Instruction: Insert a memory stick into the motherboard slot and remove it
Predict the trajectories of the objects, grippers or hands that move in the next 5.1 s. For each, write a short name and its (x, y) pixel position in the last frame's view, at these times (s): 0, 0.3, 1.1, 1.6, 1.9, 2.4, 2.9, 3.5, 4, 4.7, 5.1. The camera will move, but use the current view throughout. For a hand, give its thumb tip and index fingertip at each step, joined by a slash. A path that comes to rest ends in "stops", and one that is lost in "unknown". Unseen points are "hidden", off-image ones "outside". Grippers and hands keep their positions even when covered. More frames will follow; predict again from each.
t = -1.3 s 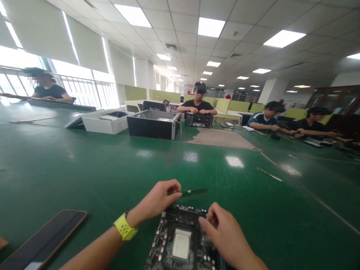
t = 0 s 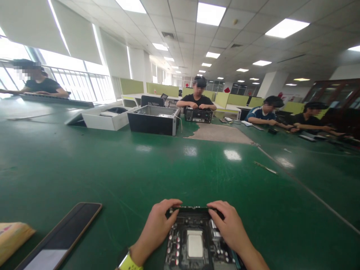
right hand: (210, 209)/(206, 208) (211, 210)/(207, 209) (212, 209)/(207, 209) (212, 210)/(208, 210) (211, 210)/(208, 210) (212, 209)/(208, 210) (212, 210)/(208, 209) (225, 206)/(227, 216) (232, 206)/(230, 212) (223, 217)/(218, 206) (217, 224)/(212, 209)

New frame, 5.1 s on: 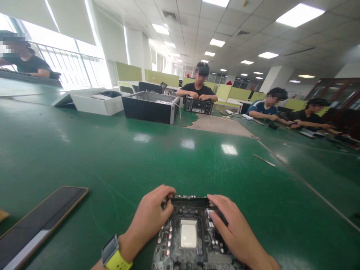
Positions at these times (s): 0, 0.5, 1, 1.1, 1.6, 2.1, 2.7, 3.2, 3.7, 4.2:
left hand: (167, 202)/(175, 198) (166, 202)/(175, 197) (167, 202)/(175, 197) (166, 203)/(174, 198) (166, 202)/(175, 197) (163, 191)/(168, 190) (166, 202)/(173, 193) (166, 202)/(173, 194) (166, 201)/(173, 194) (163, 191)/(171, 190)

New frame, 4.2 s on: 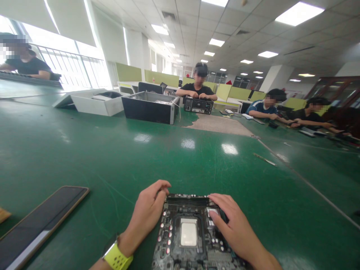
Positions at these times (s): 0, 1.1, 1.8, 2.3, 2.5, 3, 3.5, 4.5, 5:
left hand: (163, 190)/(171, 189) (169, 200)/(175, 192) stops

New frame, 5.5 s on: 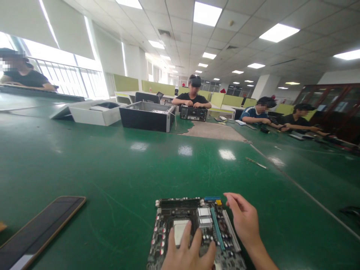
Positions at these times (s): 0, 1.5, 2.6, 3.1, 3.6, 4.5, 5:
black motherboard: (193, 235) (126, 165) (177, 192) (203, 203) (204, 203) outside outside
green memory stick: (180, 202) hidden (132, 151) stops
green memory stick: (256, 163) (256, 163) (256, 163) (256, 163) (248, 165) (208, 173) (195, 193)
left hand: (205, 262)/(213, 239) (137, 155)/(132, 150) (187, 181)/(184, 174) (219, 204)/(207, 192) (220, 204)/(206, 193) (188, 179)/(185, 167) (187, 200)/(187, 186)
right hand: (230, 196)/(225, 196) (220, 198)/(216, 200) (254, 171)/(256, 169) (256, 165)/(258, 163) unknown

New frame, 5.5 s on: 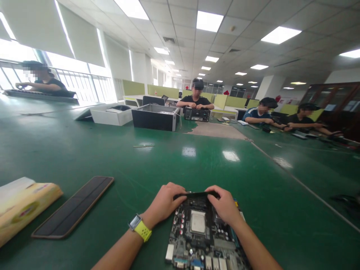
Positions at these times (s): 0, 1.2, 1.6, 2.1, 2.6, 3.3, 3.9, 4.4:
black motherboard: (207, 230) (207, 230) (207, 230) (207, 230) (207, 230) (212, 229) (268, 175) (269, 174)
green memory stick: (198, 195) (196, 196) (196, 195) (196, 195) (196, 196) (198, 195) (257, 160) (258, 160)
left hand: (186, 198)/(188, 197) (182, 195)/(187, 193) (181, 194)/(186, 193) (181, 194)/(186, 193) (182, 195)/(186, 191) (175, 177)/(174, 170) (177, 180)/(177, 175) (178, 182)/(178, 177)
right hand: (210, 196)/(205, 195) (213, 198)/(206, 196) (213, 198)/(206, 195) (213, 198)/(206, 195) (212, 198)/(206, 193) (161, 255)/(157, 231) (240, 173)/(241, 170) (245, 173)/(245, 170)

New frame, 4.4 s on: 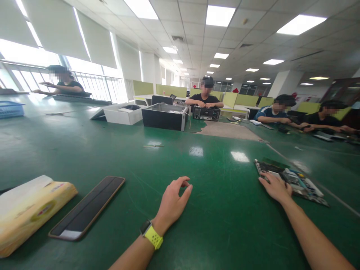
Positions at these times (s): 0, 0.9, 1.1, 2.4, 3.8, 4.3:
black motherboard: (290, 181) (290, 181) (290, 181) (290, 181) (266, 187) (222, 206)
green memory stick: (276, 164) (276, 164) (276, 164) (276, 164) (252, 166) (215, 178)
left hand: (191, 186)/(190, 180) (191, 190)/(191, 184) (191, 190)/(191, 186) (171, 166)/(170, 163) (170, 161)/(167, 156) unknown
right hand: (261, 177)/(261, 174) (264, 176)/(263, 174) (264, 176)/(263, 174) (263, 176)/(266, 174) (235, 184)/(236, 182) (222, 185)/(222, 175)

